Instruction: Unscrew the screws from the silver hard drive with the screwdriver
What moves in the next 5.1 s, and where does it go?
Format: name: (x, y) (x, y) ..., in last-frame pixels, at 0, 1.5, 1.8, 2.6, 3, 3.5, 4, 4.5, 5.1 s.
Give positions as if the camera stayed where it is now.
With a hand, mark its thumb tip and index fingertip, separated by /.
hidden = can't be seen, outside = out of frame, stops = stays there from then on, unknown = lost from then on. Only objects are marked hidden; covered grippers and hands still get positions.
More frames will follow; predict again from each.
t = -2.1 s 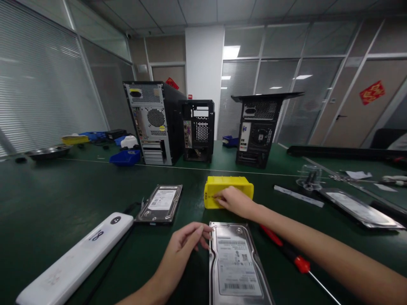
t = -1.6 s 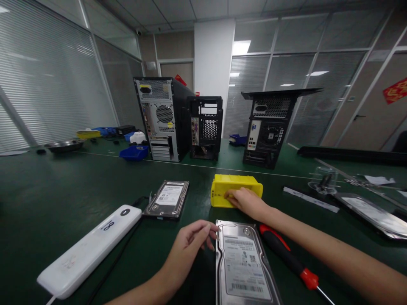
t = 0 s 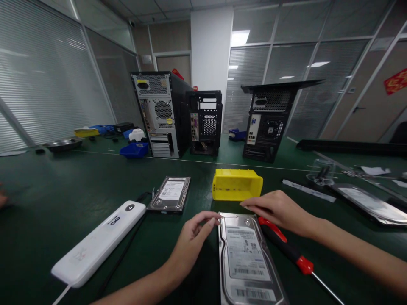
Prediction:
small screw: (241, 204) (264, 246) (265, 245) (270, 249) (272, 247) (271, 244) (268, 244) (267, 247) (267, 243)
left hand: (217, 218)/(223, 219) (263, 263)/(260, 228) (276, 269)/(272, 246) (276, 270)/(272, 248) (276, 271)/(271, 248) (276, 271)/(270, 244) (273, 273)/(268, 238) (272, 273)/(266, 247) (272, 271)/(270, 249)
right hand: (250, 210)/(239, 207) (284, 264)/(263, 248) (289, 260)/(264, 246) (281, 258)/(271, 256) (282, 253)/(272, 249) (278, 249)/(269, 250) (274, 247)/(270, 251) (272, 249)/(271, 259) (275, 250)/(267, 247)

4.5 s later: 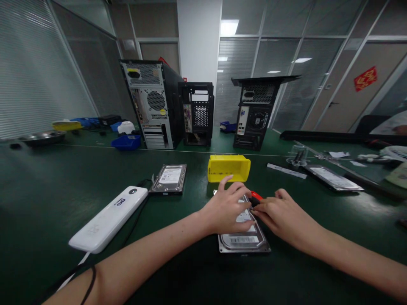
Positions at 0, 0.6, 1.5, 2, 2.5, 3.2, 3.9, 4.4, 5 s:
red and black screwdriver: (256, 199) (256, 199) (256, 199) (256, 199) (256, 199) (256, 199) (256, 199) (259, 200) (288, 163)
left hand: (256, 224)/(251, 209) (255, 222)/(254, 210) (255, 222)/(255, 207) (255, 222)/(254, 212) (256, 222)/(259, 213) stops
right hand: (256, 210)/(256, 218) (259, 211)/(252, 210) (261, 214)/(254, 214) (259, 215)/(252, 215) (261, 216)/(254, 215) (262, 214)/(253, 212) (263, 217)/(252, 213) (265, 208)/(259, 199) (287, 156)/(286, 130)

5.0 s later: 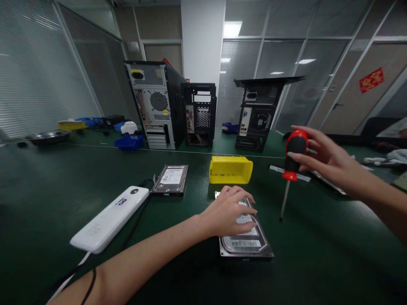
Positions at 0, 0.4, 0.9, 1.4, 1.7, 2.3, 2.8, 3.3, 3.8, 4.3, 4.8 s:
red and black screwdriver: (292, 166) (286, 173) (284, 174) (283, 174) (281, 174) (279, 173) stops
left hand: (257, 226)/(259, 216) (257, 226)/(259, 216) (256, 226)/(259, 216) (257, 227)/(258, 217) (256, 226)/(258, 217) (257, 227)/(258, 216) (263, 252)/(268, 225) (262, 256)/(268, 219) (260, 248)/(261, 218) (261, 219)/(257, 216) (263, 224)/(259, 215)
right hand: (290, 158)/(290, 132) (287, 168)/(294, 132) (286, 170)/(298, 135) (287, 169)/(299, 133) (286, 169)/(296, 133) (285, 169)/(291, 131) (282, 167)/(287, 134) (282, 170)/(289, 136) (274, 169)/(282, 132) (281, 157)/(279, 131) (282, 145)/(276, 131)

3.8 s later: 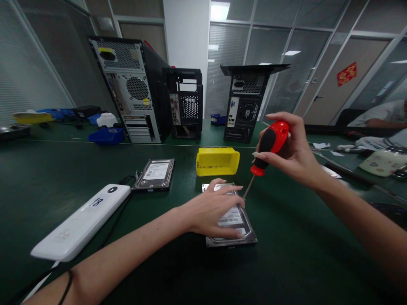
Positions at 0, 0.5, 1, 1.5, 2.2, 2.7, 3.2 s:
left hand: (244, 237)/(246, 207) (246, 207)/(242, 205) (248, 213)/(245, 204) stops
right hand: (257, 157)/(266, 118) (264, 145)/(263, 117) (265, 131)/(260, 117) (268, 127)/(265, 122) (281, 118)/(259, 123) (274, 124)/(264, 124) (269, 127)/(266, 127)

